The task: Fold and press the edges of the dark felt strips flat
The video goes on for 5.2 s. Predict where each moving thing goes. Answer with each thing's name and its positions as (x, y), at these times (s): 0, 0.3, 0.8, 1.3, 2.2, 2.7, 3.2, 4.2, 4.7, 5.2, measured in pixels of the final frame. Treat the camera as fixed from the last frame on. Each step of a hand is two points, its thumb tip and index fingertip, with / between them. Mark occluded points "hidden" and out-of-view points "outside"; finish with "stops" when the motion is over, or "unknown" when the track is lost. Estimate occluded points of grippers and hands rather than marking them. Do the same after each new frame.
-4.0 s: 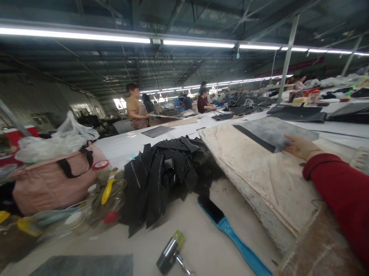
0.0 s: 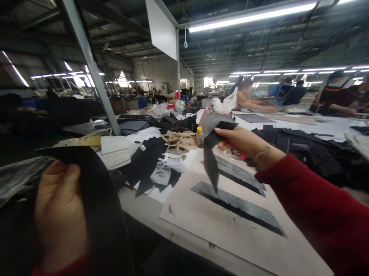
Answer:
wide dark felt strip with grey backing: (212, 142) (171, 140) (164, 157) stops
plain black insert strip: hidden (121, 200) (219, 210) (245, 204) (235, 202) (233, 204) (228, 201) (227, 201) (231, 203) (223, 200)
dark felt strip with grey edging: (236, 205) (236, 205) (236, 205) (236, 205) (236, 205) (236, 205) (236, 205) (230, 197) (233, 199) (238, 199)
right hand: (216, 131)/(218, 134) (192, 142)/(192, 142) (233, 194)/(229, 197) (273, 189)/(258, 186) (271, 212)/(266, 199) (268, 215)/(262, 202) (270, 217)/(261, 202) (270, 220)/(260, 202) (278, 232)/(267, 227) (263, 231)/(259, 215)

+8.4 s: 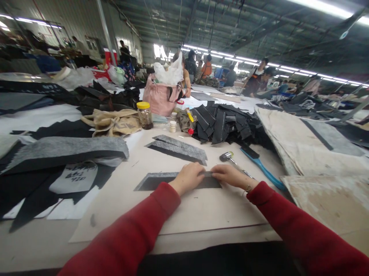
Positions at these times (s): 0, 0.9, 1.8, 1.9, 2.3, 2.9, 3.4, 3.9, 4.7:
plain black insert strip: (179, 183) (179, 182) (203, 182) (202, 182) (195, 180) (195, 183) (189, 183) (187, 184) (199, 226)
dark felt strip with grey edging: (176, 179) (177, 178) (203, 179) (202, 179) (195, 178) (195, 180) (189, 180) (187, 182) (201, 223)
left hand: (204, 176)/(204, 174) (206, 176)/(206, 175) (201, 175)/(205, 175) (201, 175)/(205, 176) (203, 177)/(204, 178) (190, 175)/(195, 176) (179, 175)/(187, 173) (176, 177)/(183, 178) (176, 175)/(183, 162)
right hand: (213, 175)/(210, 176) (216, 174)/(211, 177) (218, 178)/(215, 179) (218, 179)/(210, 177) (210, 182)/(209, 183) (207, 181)/(198, 177) (197, 180)/(198, 181) (194, 183)/(185, 182) (194, 185)/(195, 187)

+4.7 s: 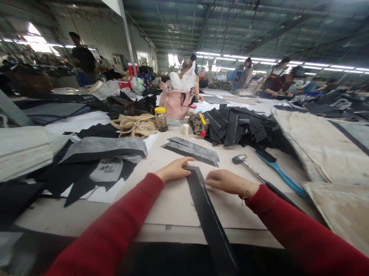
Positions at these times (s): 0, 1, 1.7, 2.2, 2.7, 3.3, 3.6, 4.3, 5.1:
plain black insert strip: (210, 222) (212, 218) (212, 218) (212, 219) (211, 219) (220, 190) (222, 187) (227, 186) (226, 185)
dark felt strip with grey edging: (213, 220) (214, 215) (214, 216) (214, 217) (214, 217) (220, 188) (222, 185) (227, 184) (226, 184)
left hand: (189, 173)/(195, 161) (189, 171)/(192, 173) (196, 174)/(200, 172) (196, 174)/(201, 175) (201, 176)/(200, 176) (196, 172)/(195, 174) (194, 173)/(195, 175) (194, 171)/(199, 172) (196, 179)/(196, 180)
right hand: (206, 183)/(206, 185) (200, 175)/(197, 175) (204, 173)/(199, 173) (207, 173)/(203, 175) (208, 176)/(203, 177) (210, 179)/(208, 178) (209, 178)/(206, 178) (208, 176)/(203, 175) (209, 182)/(205, 183)

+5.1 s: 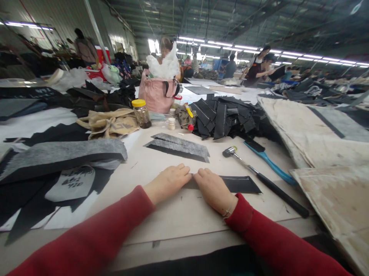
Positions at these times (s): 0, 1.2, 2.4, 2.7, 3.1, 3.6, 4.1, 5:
plain black insert strip: (219, 184) (215, 186) (213, 185) (213, 185) (215, 184) (215, 186) (204, 176) hidden
dark felt strip with grey edging: (219, 182) (215, 183) (213, 183) (213, 183) (215, 183) (215, 184) (204, 175) hidden
mallet with black grip: (258, 175) (240, 198) (253, 197) (267, 203) (282, 199) (270, 180) (263, 180) (263, 180)
left hand: (186, 180)/(187, 182) (184, 180)/(186, 168) (183, 179)/(185, 173) (184, 178)/(186, 173) (183, 178)/(186, 173) (180, 178)/(180, 177) (176, 162)/(177, 164) (178, 164)/(182, 162)
right hand: (200, 182)/(196, 183) (249, 206)/(240, 191) (262, 213)/(251, 192) (281, 223)/(270, 199) (299, 227)/(289, 203) (278, 192)/(272, 177) (225, 176)/(217, 172) (197, 162)/(193, 164)

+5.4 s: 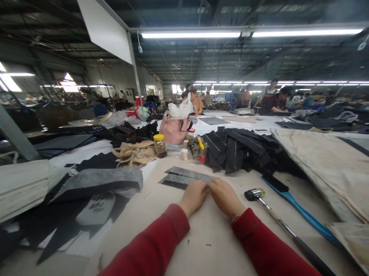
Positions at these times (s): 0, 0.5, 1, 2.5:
wide dark felt strip with grey backing: (99, 182) (99, 182) (99, 182) (117, 186)
grey and black felt strip: (187, 182) (190, 183) hidden (203, 220)
grey and black felt strip: (193, 174) (193, 174) (195, 179) (197, 181)
left hand: (208, 190)/(209, 190) (202, 182)/(203, 185) unknown
right hand: (212, 190)/(208, 191) (210, 192)/(208, 192) (208, 192)/(207, 190) (222, 181)/(219, 175)

